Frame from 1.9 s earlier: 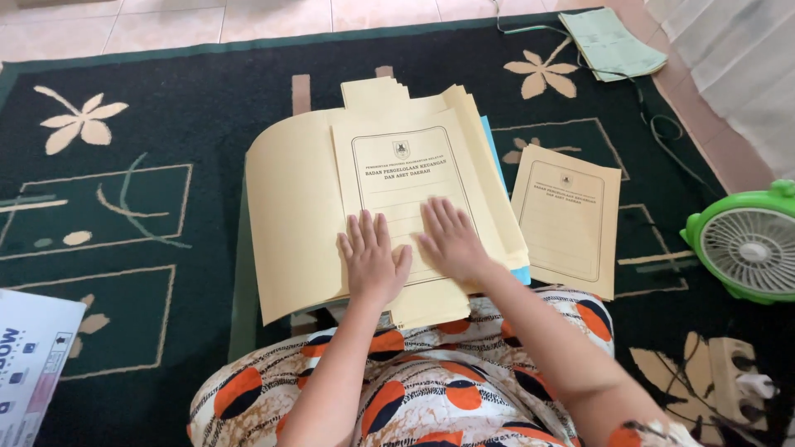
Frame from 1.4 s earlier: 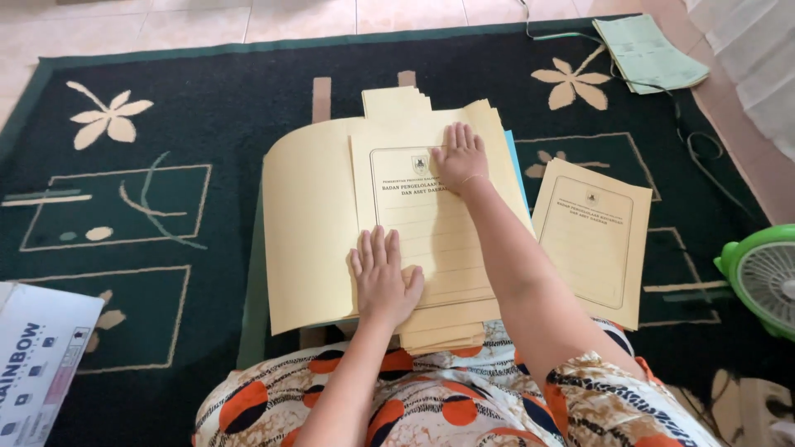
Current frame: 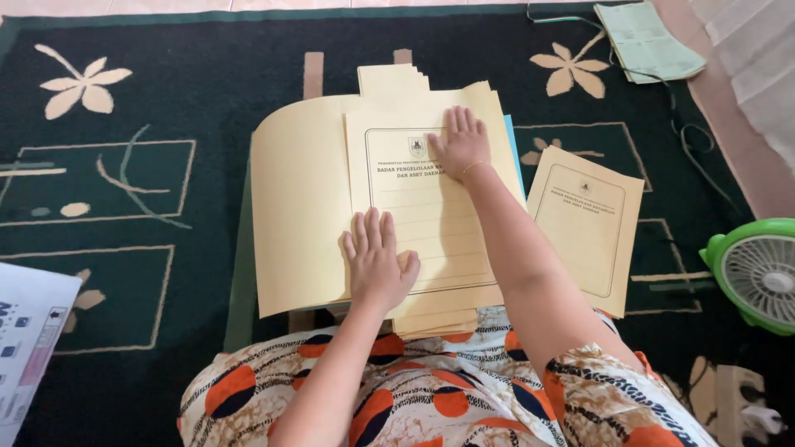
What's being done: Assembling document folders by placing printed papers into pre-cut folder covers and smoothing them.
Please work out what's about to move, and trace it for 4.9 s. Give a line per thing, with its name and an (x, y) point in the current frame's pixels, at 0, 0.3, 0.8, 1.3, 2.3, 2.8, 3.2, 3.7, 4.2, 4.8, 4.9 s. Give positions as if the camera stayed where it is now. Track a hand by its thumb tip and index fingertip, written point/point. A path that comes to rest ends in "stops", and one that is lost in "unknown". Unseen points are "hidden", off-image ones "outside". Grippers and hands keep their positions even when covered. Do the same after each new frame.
left hand: (412, 254)/(388, 217) (410, 257)/(384, 219) (432, 253)/(414, 220) (388, 145)/(368, 121) (421, 218)/(403, 187) (377, 131)/(354, 108) (391, 212)/(361, 184) (434, 275)/(421, 239) (400, 141)/(385, 115) (405, 256)/(378, 222) (415, 275)/(388, 238)
right hand: (428, 135)/(449, 114) (443, 172)/(465, 150) (442, 242)/(462, 212) stops

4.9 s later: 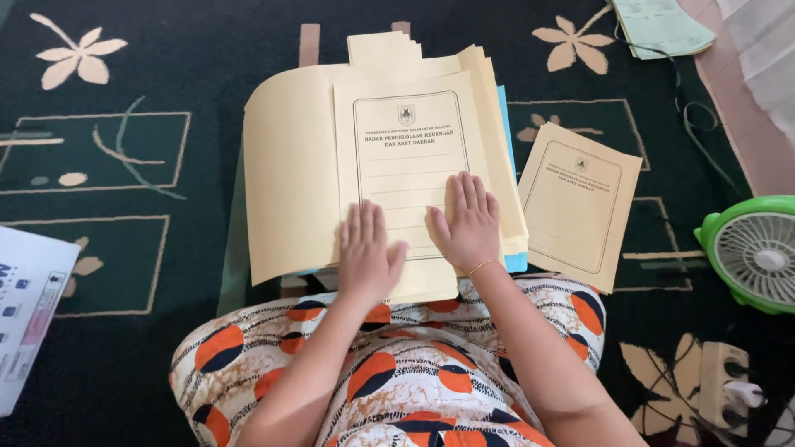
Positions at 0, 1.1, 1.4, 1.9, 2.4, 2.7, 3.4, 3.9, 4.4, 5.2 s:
cream printed paper folder: (414, 173) (412, 179) (414, 175) (423, 183) (528, 162) (584, 195) (564, 206) stops
cream printed paper folder: (292, 171) (292, 171) (292, 171) (292, 171) (292, 171) (292, 171) (292, 171) (380, 178) (370, 181) (359, 176)
left hand: (403, 242)/(378, 207) (391, 184)/(361, 157) (394, 254)/(368, 222) (377, 273)/(351, 256) (471, 249)/(468, 217) (527, 233)/(534, 222) (555, 233)/(560, 225) (379, 219)/(338, 185) (384, 233)/(345, 199) (390, 229)/(355, 188)
right hand: (430, 209)/(455, 180) (433, 211)/(457, 182) (438, 213)/(456, 188) (482, 253)/(509, 230) (603, 270)/(628, 243) (625, 284)/(651, 269) (601, 281)/(608, 275) (480, 220)/(516, 200) (469, 249)/(487, 218) (410, 115)/(435, 95)

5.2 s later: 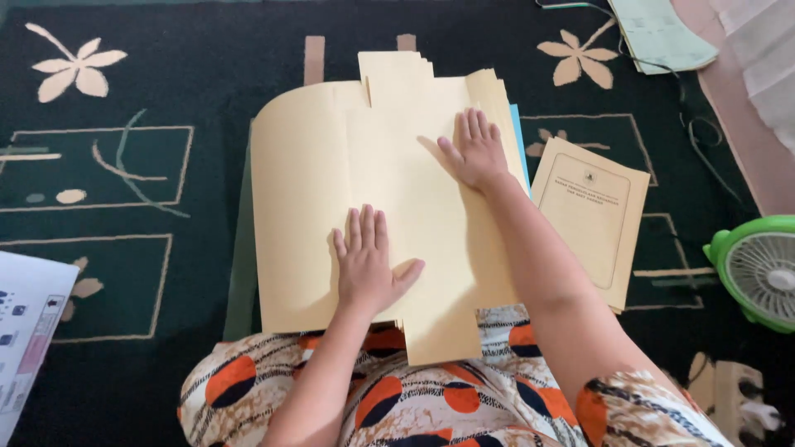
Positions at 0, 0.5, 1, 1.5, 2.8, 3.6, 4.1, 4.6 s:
cream printed paper folder: (385, 205) (384, 203) (381, 201) (379, 192) (383, 195) (377, 192) (381, 184) (416, 190)
left hand: (419, 262)/(381, 216) (419, 262)/(380, 215) (419, 256)/(380, 211) (410, 250)/(373, 206) (386, 224)/(370, 202) (284, 234)/(277, 252) (283, 198)/(279, 201) (430, 230)/(403, 199)
right hand: (437, 140)/(461, 117) (441, 91)/(426, 109) (367, 133)/(374, 106) (399, 186)/(410, 158) (381, 295)/(380, 255) (450, 221)/(473, 194) (449, 219)/(470, 192) (577, 214)/(537, 173)

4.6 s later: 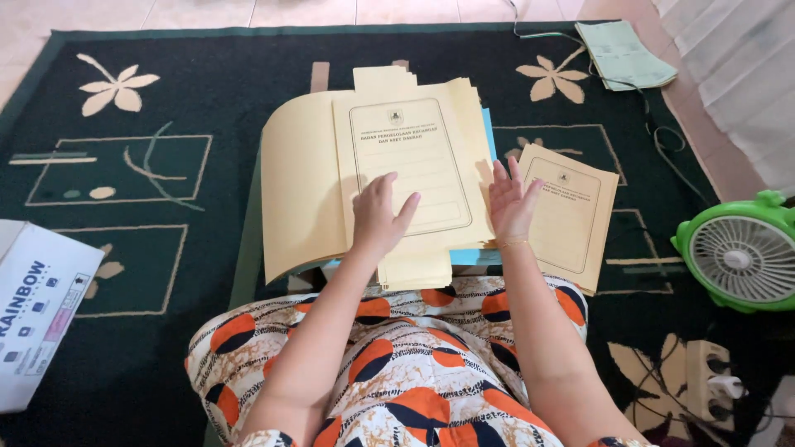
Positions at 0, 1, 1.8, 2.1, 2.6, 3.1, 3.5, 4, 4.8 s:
left hand: (417, 195)/(395, 172) (407, 197)/(378, 172) stops
right hand: (545, 182)/(511, 153) (411, 110)/(430, 97) (427, 220)/(449, 198) (416, 183)/(421, 158) (423, 113)/(440, 100) (441, 189)/(458, 170) (416, 213)/(430, 190) (401, 119)/(412, 105) (437, 210)/(461, 189)

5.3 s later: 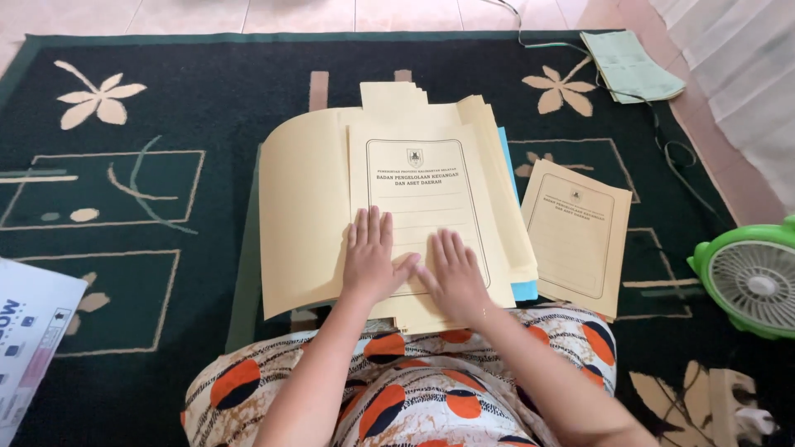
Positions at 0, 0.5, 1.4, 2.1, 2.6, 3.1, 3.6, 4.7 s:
left hand: (417, 252)/(388, 216) (419, 250)/(389, 215) (436, 215)/(421, 187) (384, 157)/(358, 138) (398, 267)/(367, 238) (419, 214)/(403, 188) (387, 146)/(370, 127) (418, 249)/(402, 218)
right hand: (414, 265)/(435, 236) (424, 140)/(447, 127) (445, 245)/(470, 222) stops

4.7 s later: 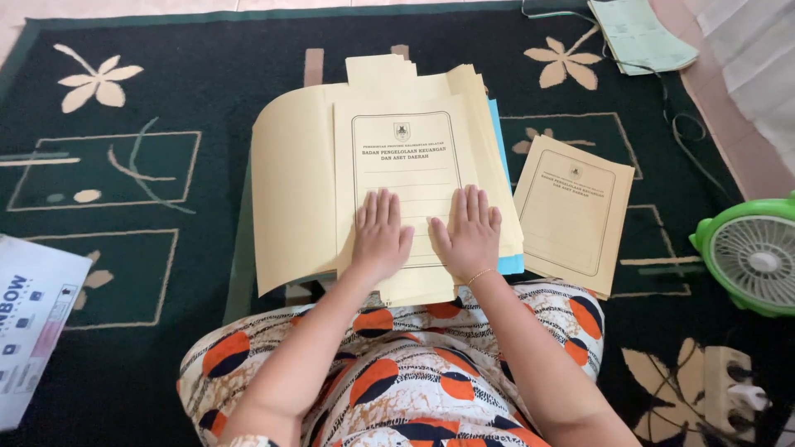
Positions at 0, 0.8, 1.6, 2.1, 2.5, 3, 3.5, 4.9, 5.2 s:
cream printed paper folder: (407, 187) (411, 195) (410, 190) (410, 197) (410, 195) (409, 201) (419, 205) (568, 217) (568, 217)
cream printed paper folder: (294, 186) (294, 186) (294, 186) (294, 186) (294, 186) (294, 186) (294, 186) (294, 186) (371, 191)
left hand: (409, 226)/(393, 195) (368, 131)/(348, 111) (405, 246)/(389, 214) (393, 140)/(379, 118) (374, 159)/(352, 138) (369, 273)/(347, 245) (363, 297)/(349, 275) (502, 218)/(492, 196) (388, 224)/(352, 195)
right hand: (433, 219)/(460, 194) (435, 221)/(461, 195) (434, 219)/(460, 194) (437, 223)/(461, 197) (436, 221)/(463, 196) (440, 229)/(461, 204) (491, 272)/(507, 250) (588, 271)/(598, 262) (483, 237)/(510, 216)

